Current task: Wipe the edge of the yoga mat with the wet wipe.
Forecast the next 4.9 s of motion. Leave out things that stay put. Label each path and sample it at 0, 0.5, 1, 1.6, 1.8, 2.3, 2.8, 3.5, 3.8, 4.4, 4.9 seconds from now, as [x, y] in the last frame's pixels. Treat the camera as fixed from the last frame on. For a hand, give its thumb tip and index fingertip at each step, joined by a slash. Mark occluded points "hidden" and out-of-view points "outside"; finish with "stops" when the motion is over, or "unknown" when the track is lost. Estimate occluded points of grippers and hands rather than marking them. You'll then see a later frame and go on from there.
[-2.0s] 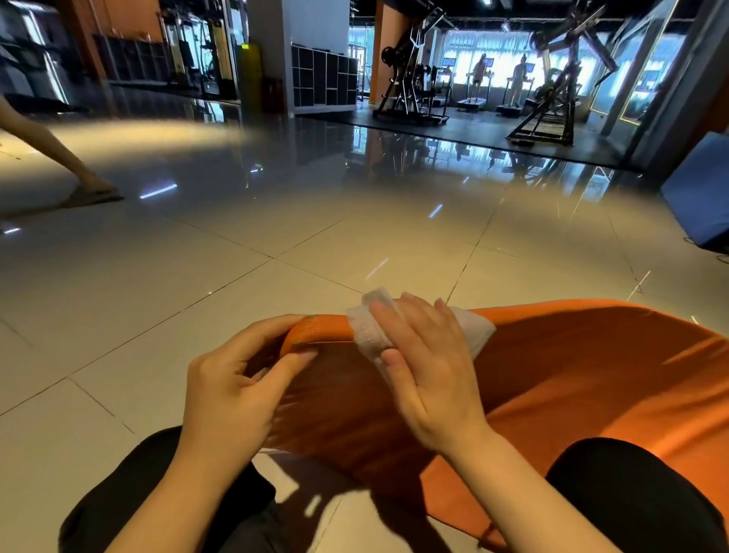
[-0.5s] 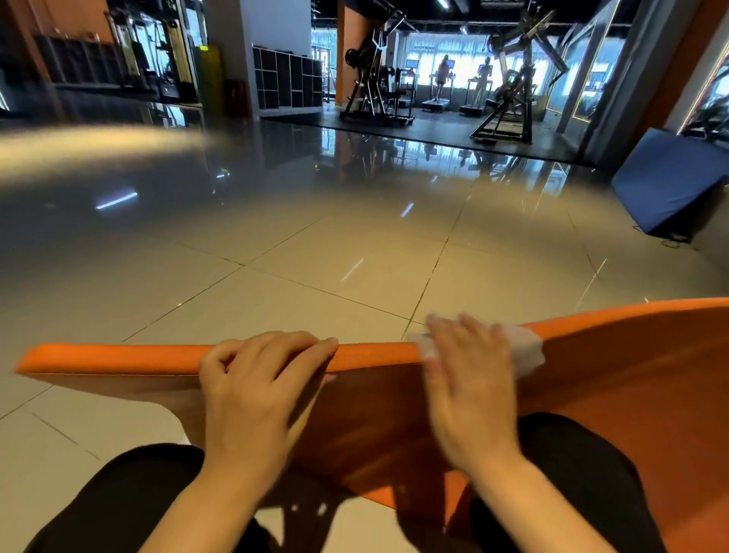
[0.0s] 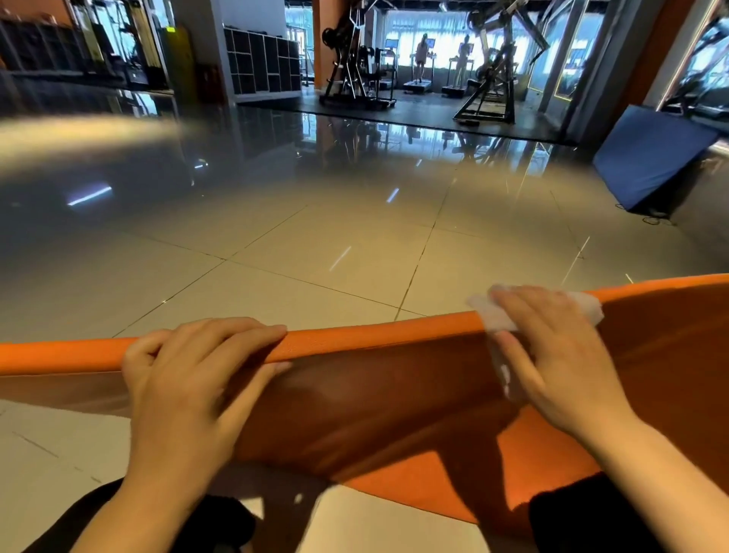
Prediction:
orange yoga mat: [444, 405] [507, 410] [447, 416] [423, 408] [454, 419] [458, 438] [494, 413] [502, 435] [517, 428] [503, 437] [483, 400]
white wet wipe: [524, 319] [435, 339] [572, 339] [557, 357] [684, 389] [610, 367] [700, 377] [656, 355] outside [705, 359] outside
left hand: [281, 354]/[285, 329] [322, 347]/[323, 335] [282, 348]/[282, 333] [389, 314]/[386, 293] [384, 325]/[383, 304] [401, 341]/[396, 319] [446, 343]/[434, 325] [431, 353]/[420, 329] [435, 349]/[423, 329] [441, 351]/[428, 336] [353, 264]/[346, 256]
right hand: [497, 328]/[495, 294] [346, 373]/[358, 320] [537, 341]/[529, 320] [459, 372]/[447, 300] [559, 386]/[580, 331] [463, 391]/[503, 323] [650, 409]/[693, 332] [570, 399]/[569, 312] [665, 385]/[663, 345] [613, 385]/[608, 336] [709, 321]/[684, 318]

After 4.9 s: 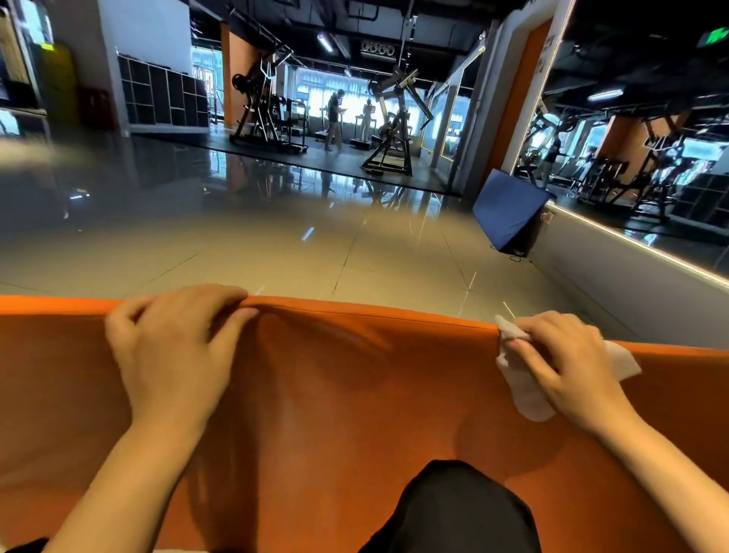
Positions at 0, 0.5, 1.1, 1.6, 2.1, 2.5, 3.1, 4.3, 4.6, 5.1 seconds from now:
orange yoga mat: [364, 416] [319, 428] [309, 458] [351, 448] [325, 451] [350, 437] [319, 429] [342, 444] [349, 438] [360, 442]
white wet wipe: [544, 367] [476, 373] [426, 380] [567, 395] [435, 371] [558, 380] [401, 344] [546, 371] [531, 351] [499, 357]
left hand: [245, 304]/[240, 297] [297, 323]/[296, 312] [300, 379]/[297, 350] [315, 363]/[302, 343] [304, 343]/[294, 327] [307, 331]/[298, 318] [303, 335]/[303, 310] [315, 350]/[313, 331] [310, 342]/[308, 320] [312, 347]/[307, 325]
right hand: [511, 333]/[504, 333] [384, 362]/[383, 335] [353, 371]/[353, 359] [557, 372]/[559, 367] [337, 374]/[349, 341] [546, 367]/[557, 360] [358, 355]/[352, 324] [525, 369]/[531, 348] [462, 363]/[464, 316] [442, 368]/[448, 338]

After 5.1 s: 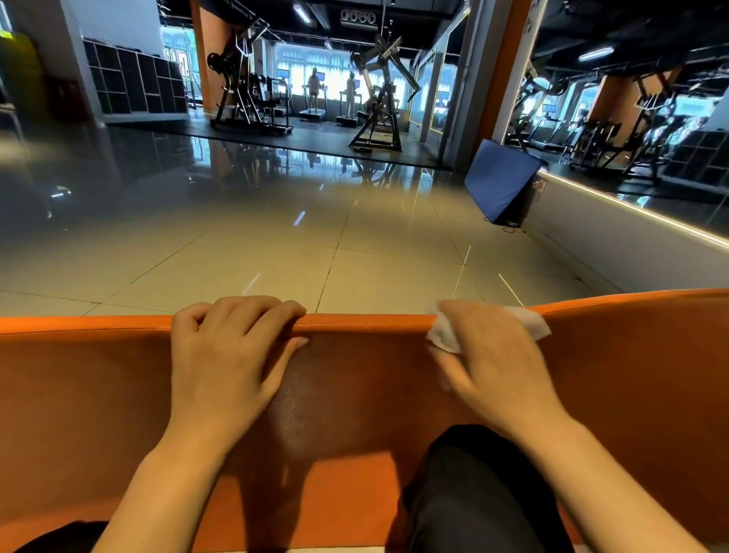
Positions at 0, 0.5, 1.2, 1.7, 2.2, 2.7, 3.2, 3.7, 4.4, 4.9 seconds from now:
orange yoga mat: [353, 422] [348, 416] [333, 374] [298, 371] [315, 383] [335, 391] [333, 398] [353, 394] [281, 375] [292, 378]
white wet wipe: [490, 327] [482, 320] [531, 309] [438, 305] [467, 315] [486, 321] [442, 325] [533, 329] [410, 308] [438, 309]
left hand: [298, 332]/[292, 309] [294, 333]/[291, 310] [249, 314]/[281, 265] [296, 291]/[277, 250] [302, 305]/[302, 279] [298, 309]/[301, 291] [301, 317]/[301, 296] [308, 313]/[308, 293] [228, 273]/[228, 256] [234, 290]/[240, 278]
right hand: [433, 343]/[438, 313] [408, 315]/[409, 309] [499, 332]/[497, 296] [388, 309]/[384, 282] [382, 326]/[413, 300] [450, 354]/[469, 311] [372, 363]/[402, 311] [494, 347]/[524, 319] [307, 313]/[327, 273] [437, 291]/[432, 280]

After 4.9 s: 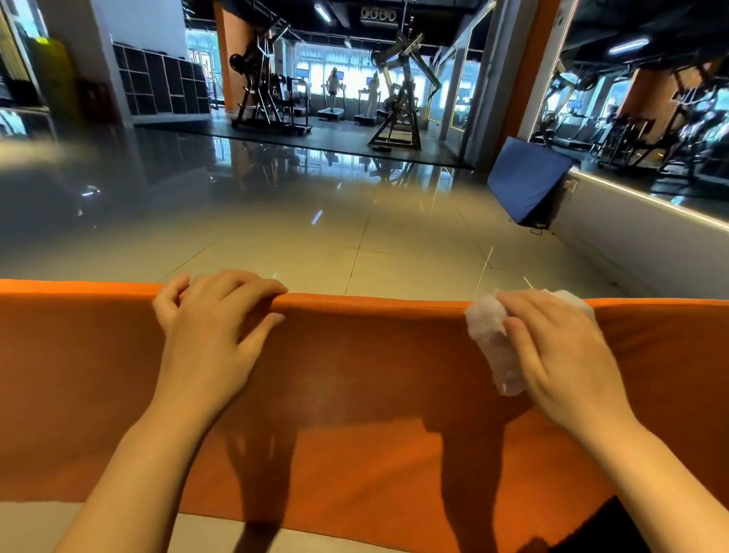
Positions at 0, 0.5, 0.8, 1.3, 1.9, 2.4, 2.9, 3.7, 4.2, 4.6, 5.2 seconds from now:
orange yoga mat: [342, 410] [296, 419] [327, 425] [349, 440] [386, 429] [396, 452] [395, 457] [423, 457] [507, 459] [487, 429] [532, 389]
white wet wipe: [507, 333] [430, 331] [572, 333] [481, 339] [671, 348] [609, 352] [630, 377] outside [692, 368] outside outside
left hand: [279, 308]/[282, 293] [269, 324]/[275, 305] [275, 329]/[281, 311] [354, 346]/[352, 315] [344, 327]/[339, 303] [346, 352]/[341, 326] [343, 357]/[339, 331] [327, 369]/[367, 303] [510, 373]/[512, 335] [602, 396]/[620, 335] [573, 319]/[568, 302]
right hand: [510, 313]/[495, 297] [316, 299]/[321, 325] [529, 310]/[528, 350] [371, 322]/[366, 332] [613, 315]/[585, 345] [534, 333]/[518, 332] [529, 335]/[507, 316] [622, 361]/[611, 337] [685, 382]/[675, 343] [689, 344]/[657, 340] outside

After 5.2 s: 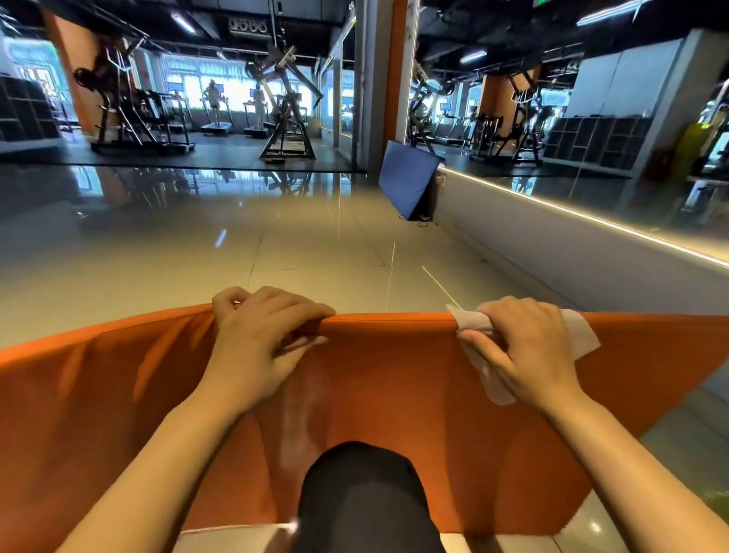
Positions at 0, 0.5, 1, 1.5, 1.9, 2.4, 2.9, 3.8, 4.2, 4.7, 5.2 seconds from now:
orange yoga mat: [308, 405] [280, 412] [284, 401] [290, 368] [270, 357] [288, 352] [264, 357] [257, 355] [270, 353] [306, 337] [318, 337]
white wet wipe: [518, 345] [439, 331] [504, 360] [495, 335] [393, 305] [493, 320] [383, 303] [383, 307] [453, 320] [493, 328] [457, 322]
left hand: [327, 334]/[333, 317] [310, 327]/[308, 306] [298, 326]/[293, 315] [297, 279]/[292, 261] [295, 283]/[295, 267] [295, 285]/[297, 265] [284, 296]/[298, 272] [285, 290]/[296, 278] [296, 281]/[293, 265] [398, 311]/[400, 287] [403, 307]/[396, 296]
right hand: [464, 320]/[478, 326] [363, 320]/[366, 306] [469, 330]/[475, 334] [418, 297]/[433, 319] [334, 287]/[340, 274] [480, 293]/[485, 302] [349, 307]/[351, 277] [378, 301]/[380, 281] [451, 295]/[459, 289] [492, 308]/[495, 304] [447, 316]/[454, 294]

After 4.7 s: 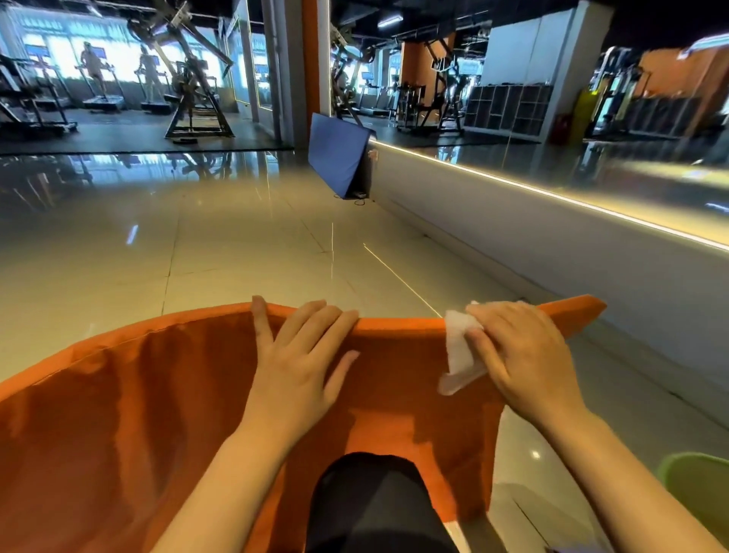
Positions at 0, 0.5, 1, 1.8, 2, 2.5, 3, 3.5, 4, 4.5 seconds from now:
orange yoga mat: [222, 410] [241, 407] [298, 435] [304, 433] [300, 447] [291, 437] [293, 444] [208, 407] [222, 427] [221, 454]
white wet wipe: [469, 345] [428, 348] [559, 332] [534, 331] [491, 329] [557, 337] [556, 341] [460, 344] [440, 354] [408, 329]
left hand: [351, 345]/[350, 311] [357, 339]/[346, 321] [344, 340]/[343, 318] [347, 338]/[342, 321] [352, 340]/[347, 325] [347, 337]/[339, 327] [345, 343]/[340, 332] [339, 355]/[342, 338] [341, 356]/[347, 342] [178, 434]/[128, 369]
right hand: [469, 324]/[466, 312] [416, 344]/[418, 309] [575, 298]/[566, 289] [533, 311]/[529, 299] [466, 314]/[462, 307] [560, 317]/[543, 305] [569, 311]/[543, 327] [396, 355]/[391, 334] [385, 375]/[380, 333] [337, 342]/[338, 316]

